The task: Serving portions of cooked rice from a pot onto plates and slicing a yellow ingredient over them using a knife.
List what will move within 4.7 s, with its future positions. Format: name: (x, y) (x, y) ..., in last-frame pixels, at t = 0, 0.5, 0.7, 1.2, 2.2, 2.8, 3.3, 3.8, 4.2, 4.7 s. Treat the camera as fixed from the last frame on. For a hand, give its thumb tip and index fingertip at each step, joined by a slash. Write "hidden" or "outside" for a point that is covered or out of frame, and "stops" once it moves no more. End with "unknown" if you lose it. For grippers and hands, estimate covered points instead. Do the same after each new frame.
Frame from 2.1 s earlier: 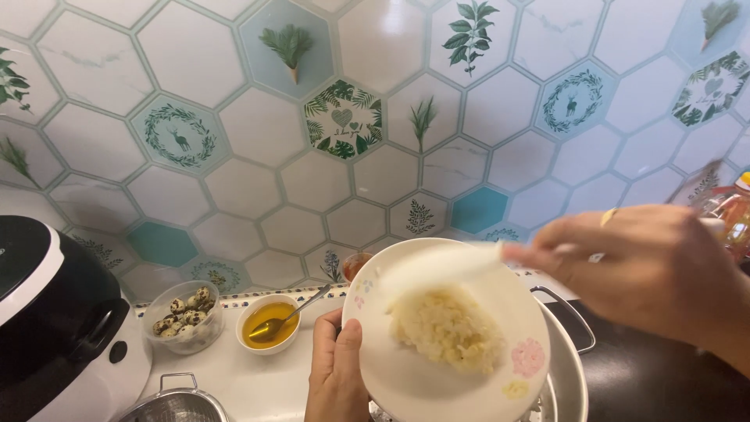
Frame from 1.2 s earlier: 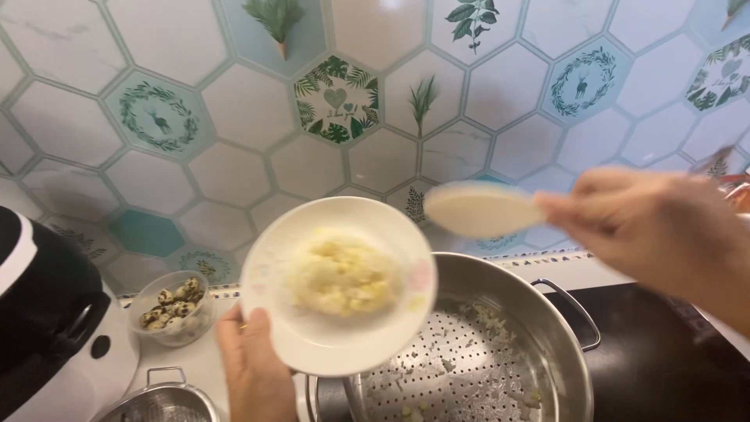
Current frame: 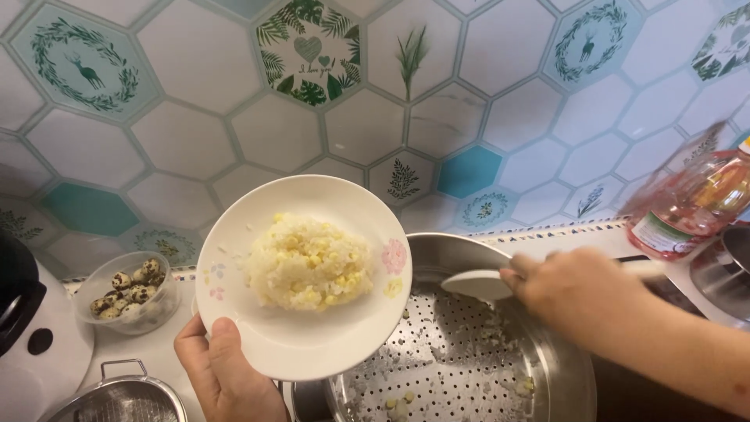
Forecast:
small white floral plate with rice: (305, 278) (303, 276) (303, 272) (310, 280) (287, 276) (279, 282) (408, 339) (424, 380) (454, 410) (431, 401)
white plastic rice paddle: (510, 282) (516, 297) (542, 357) (467, 367) (463, 374) (503, 365) (523, 264) (532, 355) (503, 387) (575, 390)
left hand: (218, 324)/(214, 304) (216, 320)/(215, 301) (216, 319)/(213, 296) (218, 328)/(219, 306) (211, 335)/(203, 313) (206, 346)/(195, 328) (298, 362)/(301, 336) (291, 401)/(307, 364) (308, 412)/(330, 381) (286, 408)/(311, 376)
right hand: (526, 292)/(514, 270) (540, 290)/(550, 288) (552, 343)/(555, 343) (481, 366)/(458, 357) (475, 379)/(462, 372) (511, 366)/(486, 357) (559, 298)/(533, 260) (597, 378)/(554, 361) (560, 401)/(501, 395) (641, 390)/(587, 385)

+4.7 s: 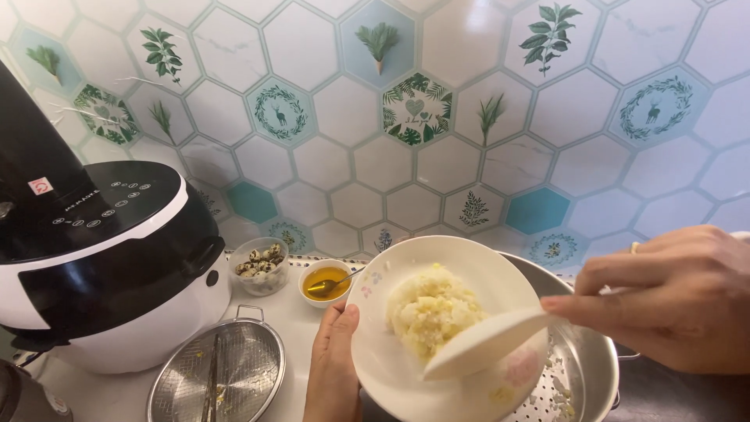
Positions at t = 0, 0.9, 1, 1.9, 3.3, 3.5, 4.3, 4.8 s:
small white floral plate with rice: (446, 331) outside outside outside outside outside outside outside
white plastic rice paddle: (541, 316) (262, 394) outside outside outside outside outside outside
left hand: (350, 304)/(368, 296) outside outside outside outside outside outside outside
right hand: (590, 324)/(548, 310) outside/(260, 389) outside outside outside outside outside outside

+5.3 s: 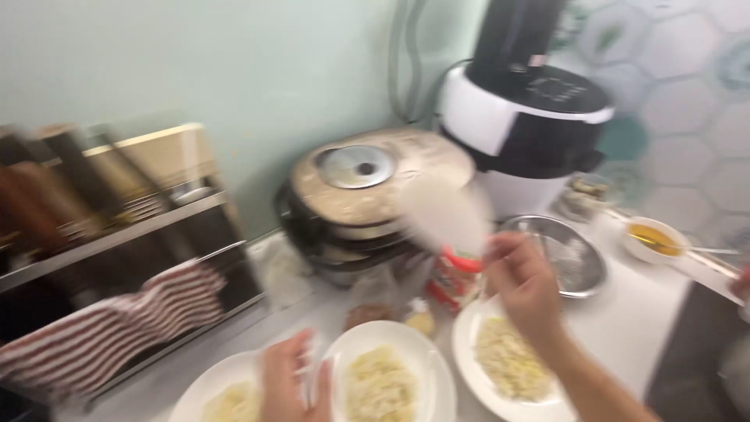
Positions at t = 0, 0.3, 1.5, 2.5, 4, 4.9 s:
white plastic rice paddle: (471, 237) (591, 248) (586, 254) hidden hidden hidden
yellow food lump in clear plastic wrap: (420, 320) (420, 320) (422, 312) (139, 421) outside outside
left hand: (327, 365)/(307, 332) (475, 295)/(466, 280) (393, 316)/(384, 307) (164, 395)/(148, 393) outside outside
right hand: (487, 263)/(489, 247) (600, 266)/(601, 247) (422, 301)/(414, 290) (156, 388)/(166, 375) outside outside/(170, 421)

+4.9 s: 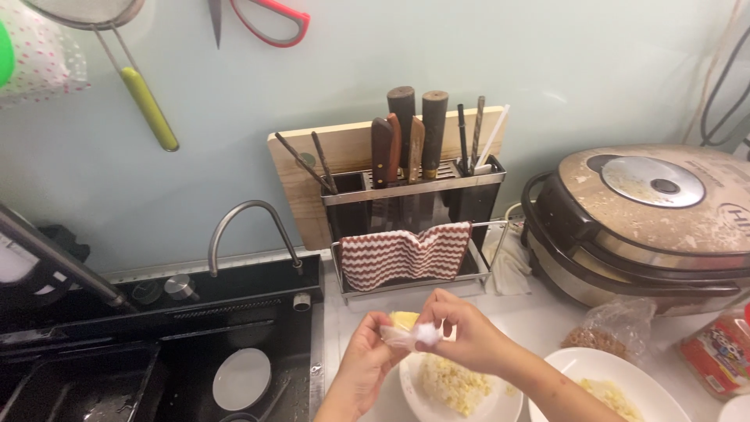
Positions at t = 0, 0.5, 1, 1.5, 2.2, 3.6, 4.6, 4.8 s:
yellow food lump in clear plastic wrap: (405, 328) (446, 326) (440, 324) (444, 353) (428, 363) (437, 361) (437, 358) (440, 368)
kitchen knife with dark brown handle: (381, 172) (381, 172) (381, 172) (386, 168) (442, 138) (470, 324) (442, 370) (447, 365)
left hand: (403, 344)/(393, 326) (422, 312)/(428, 311) (409, 306)/(436, 301) (421, 328)/(454, 339) (407, 333)/(437, 344) (417, 333)/(440, 328) (418, 330)/(429, 343) (421, 332)/(429, 349)
right hand: (421, 343)/(423, 331) (462, 350)/(444, 343) (456, 364)/(450, 355) (414, 193)/(384, 177) (470, 120)/(479, 122) (474, 339)/(463, 335) (458, 399)/(449, 364) (457, 379)/(449, 352)

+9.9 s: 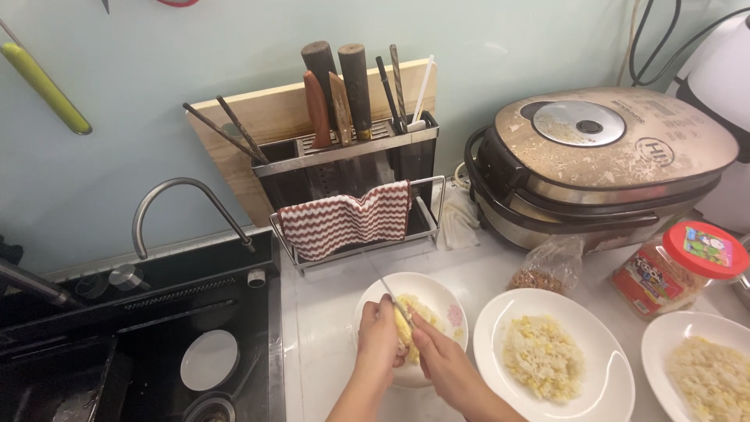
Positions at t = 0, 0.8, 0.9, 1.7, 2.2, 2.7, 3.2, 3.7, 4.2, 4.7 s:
kitchen knife with dark brown handle: (410, 320) (421, 341) (422, 335) (415, 344) (418, 334) (408, 325) (412, 324) (415, 331) (425, 330) (414, 324)
right hand: (417, 333)/(409, 313) (424, 345)/(411, 322) (427, 340)/(416, 321) (424, 352)/(410, 329) (421, 332)/(408, 318) (418, 329)/(406, 342) (420, 330)/(410, 316) (418, 333)/(407, 311) (428, 334)/(417, 312) (426, 342)/(415, 317)

